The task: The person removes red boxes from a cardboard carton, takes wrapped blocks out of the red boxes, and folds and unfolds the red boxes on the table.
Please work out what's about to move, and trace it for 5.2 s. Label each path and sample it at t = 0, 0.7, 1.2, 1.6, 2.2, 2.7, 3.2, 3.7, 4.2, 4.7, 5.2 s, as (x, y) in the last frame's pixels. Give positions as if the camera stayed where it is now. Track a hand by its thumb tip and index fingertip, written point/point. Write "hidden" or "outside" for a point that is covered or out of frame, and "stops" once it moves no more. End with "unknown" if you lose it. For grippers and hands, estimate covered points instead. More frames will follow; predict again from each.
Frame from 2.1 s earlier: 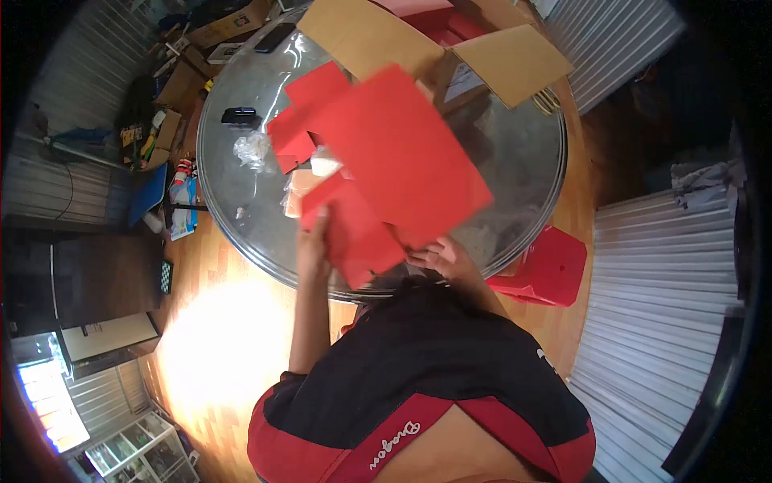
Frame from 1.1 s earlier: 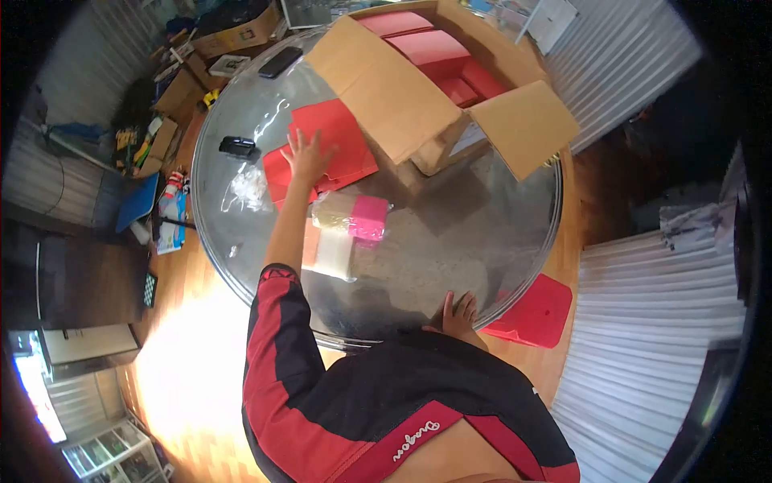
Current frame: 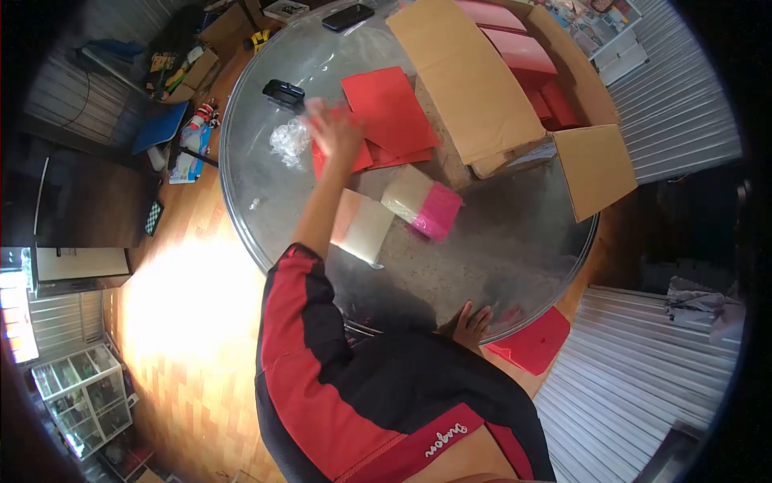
crumpled clear plastic wrap: (291, 140) (280, 138) (261, 137) stops
red paper box: (521, 53) (521, 53) (521, 53) (521, 53) (521, 53) (525, 62) (559, 60) (465, 298) (486, 334) (523, 346) (545, 336)
left hand: (365, 120)/(338, 100) (280, 122)/(274, 126) (276, 116)/(251, 104) (240, 144)/(223, 133) (225, 151)/(216, 151) (223, 146)/(214, 150) (206, 162)/(201, 162) (426, 265)/(453, 264) (465, 305)/(482, 309) (525, 323)/(533, 328) (526, 323)/(535, 322)

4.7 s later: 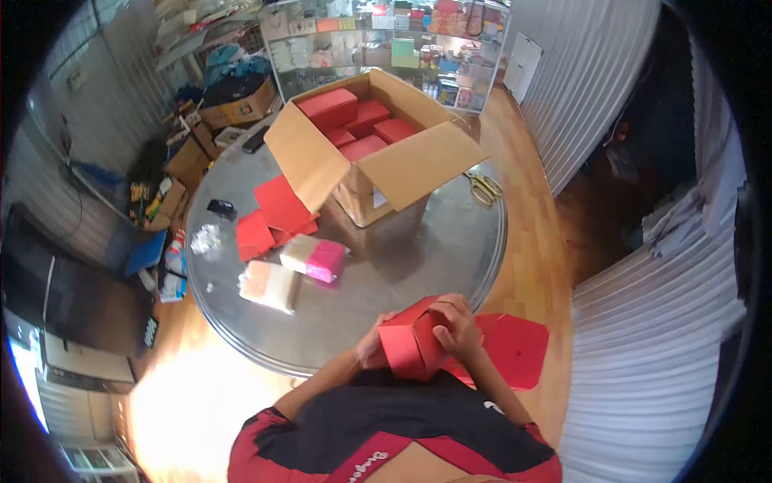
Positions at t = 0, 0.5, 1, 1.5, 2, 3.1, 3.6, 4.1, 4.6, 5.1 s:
red paper box: (416, 338) (457, 329) (469, 294) (473, 317) (438, 313) (419, 289) (415, 274) (439, 266) (441, 267) (433, 266)
wrapped yellow and white block: hidden hidden hidden hidden hidden (436, 275) (487, 272) (338, 276) (275, 270) (277, 272)
left hand: (395, 312)/(421, 319) (422, 321)/(439, 319) (452, 296)/(455, 277) (446, 311)/(459, 306) (421, 313)/(434, 304) (388, 308)/(390, 287) (361, 298)/(359, 291) (331, 304)/(314, 290) (285, 292)/(261, 292) (382, 296)/(375, 281)
right hand: (427, 328)/(432, 311) (490, 316)/(488, 314) (515, 288)/(502, 278) (516, 294)/(505, 294) (553, 280)/(537, 281) (439, 305)/(437, 299) (503, 280)/(507, 282) (425, 296)/(425, 281) (429, 293)/(444, 268) (415, 305)/(421, 285)

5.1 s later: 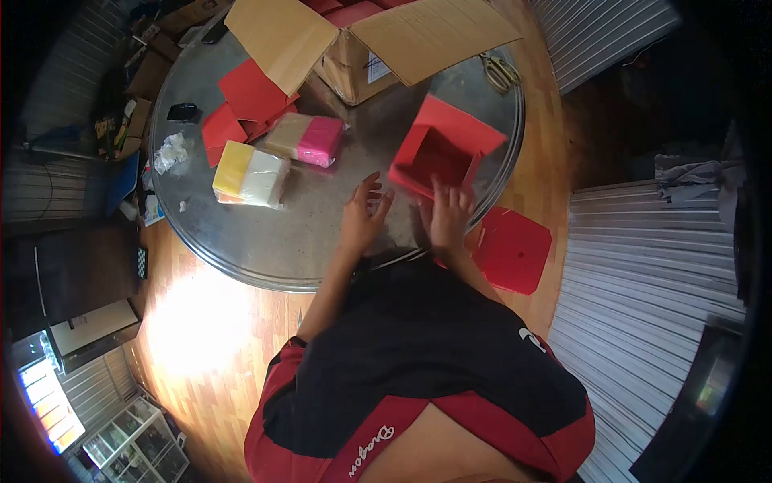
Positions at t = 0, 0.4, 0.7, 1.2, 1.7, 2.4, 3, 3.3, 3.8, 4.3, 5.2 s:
red paper box: (439, 153) (419, 201) (399, 182) (415, 193) (401, 203) (389, 198) (405, 185) (443, 180) (454, 173) (358, 183) (230, 195)
left hand: (384, 193)/(374, 175) (398, 224)/(370, 151) (406, 209)/(356, 156) (419, 220)/(372, 176) (398, 209)/(365, 176) (384, 204)/(362, 184) (429, 209)/(364, 194) (461, 209)/(405, 180) (453, 230)/(427, 195) (323, 233)/(325, 204) (212, 254)/(178, 240)
right hand: (423, 203)/(431, 180) (454, 187)/(452, 196) (446, 174)/(424, 176) (422, 192)/(445, 150) (416, 204)/(440, 157) (417, 231)/(436, 165) (436, 239)/(458, 182) (463, 232)/(491, 182) (465, 222)/(475, 184) (401, 245)/(413, 184) (272, 228)/(261, 206)

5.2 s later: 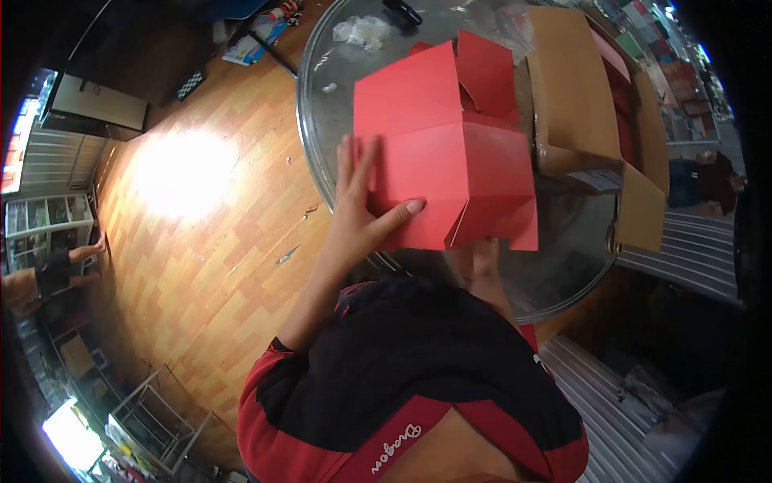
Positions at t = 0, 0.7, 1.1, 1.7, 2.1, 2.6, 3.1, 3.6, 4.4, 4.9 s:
red paper box: (446, 157) (312, 164) (371, 159) (429, 177) (441, 79) (484, 62) (472, 74) stops
red paper box: hidden hidden hidden hidden hidden (607, 60) (607, 60) (618, 76) (670, 229) (503, 270)
left hand: (411, 204)/(370, 142) (297, 192)/(295, 187) (322, 202)/(302, 176) (330, 181)/(290, 160) (357, 87)/(352, 75) (448, 60)/(448, 35) (503, 35)/(494, 22) (601, 85)/(614, 55) (630, 245)/(683, 213) (467, 296)/(492, 238)
right hand: (469, 230)/(472, 202) (425, 204)/(416, 172) (401, 219)/(392, 187) (461, 175)/(416, 155) (539, 175)/(499, 142) (554, 237)/(539, 215) (551, 247)/(550, 232) (545, 275)/(548, 267) (552, 269)/(551, 258) (518, 297)/(535, 272)

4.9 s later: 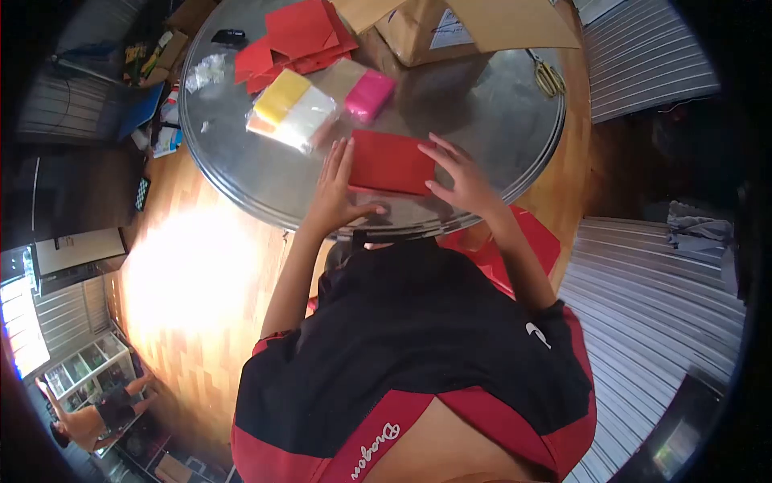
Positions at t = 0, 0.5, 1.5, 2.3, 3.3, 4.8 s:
red paper box: (392, 163) (377, 170) (384, 171) (390, 177) (502, 147) (411, 125)
wrapped orange and white block: hidden hidden (374, 172) hidden (288, 96) (283, 88)
left hand: (381, 210)/(354, 141) (375, 202)/(344, 144) (362, 192)/(351, 170) (372, 184)/(382, 166) (293, 90)/(273, 100) (426, 165)/(349, 101)
right hand: (431, 179)/(427, 143) (398, 196)/(360, 149) (440, 168)/(427, 146) (436, 172)/(420, 166) (540, 166)/(523, 146) (430, 157)/(475, 117)

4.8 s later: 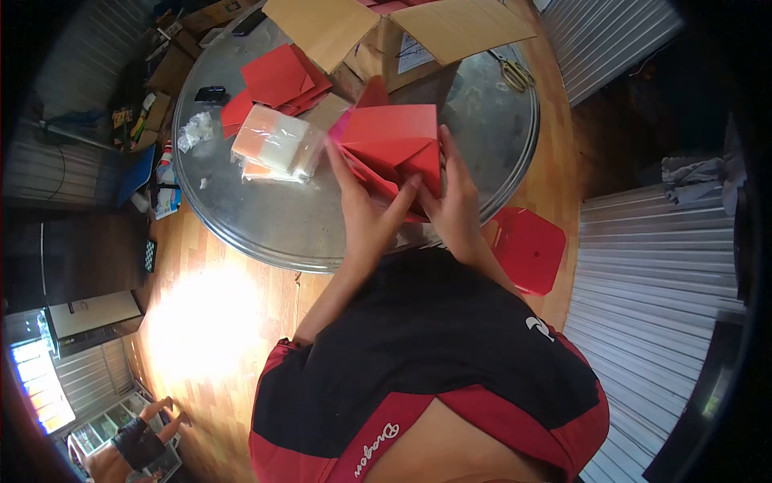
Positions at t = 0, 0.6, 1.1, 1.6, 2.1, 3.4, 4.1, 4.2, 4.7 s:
red paper box: (390, 151) (390, 161) (388, 173) (295, 100) (251, 69) hidden (290, 82) stops
red paper box: hidden hidden hidden hidden outside outside outside hidden (515, 76)
left hand: (412, 184)/(331, 140) (400, 208)/(345, 141) (431, 243)/(406, 150) (264, 184)/(254, 164) (206, 101)/(186, 97) (425, 2)/outside outside outside (498, 100)/(493, 57)
right hand: (414, 176)/(446, 130) (415, 211)/(454, 128) (429, 275)/(394, 189) (395, 184)/(395, 147) (407, 196)/(405, 177) (485, 146)/(477, 140) (484, 147)/(476, 141) (482, 148)/(475, 140) (526, 112)/(514, 75)

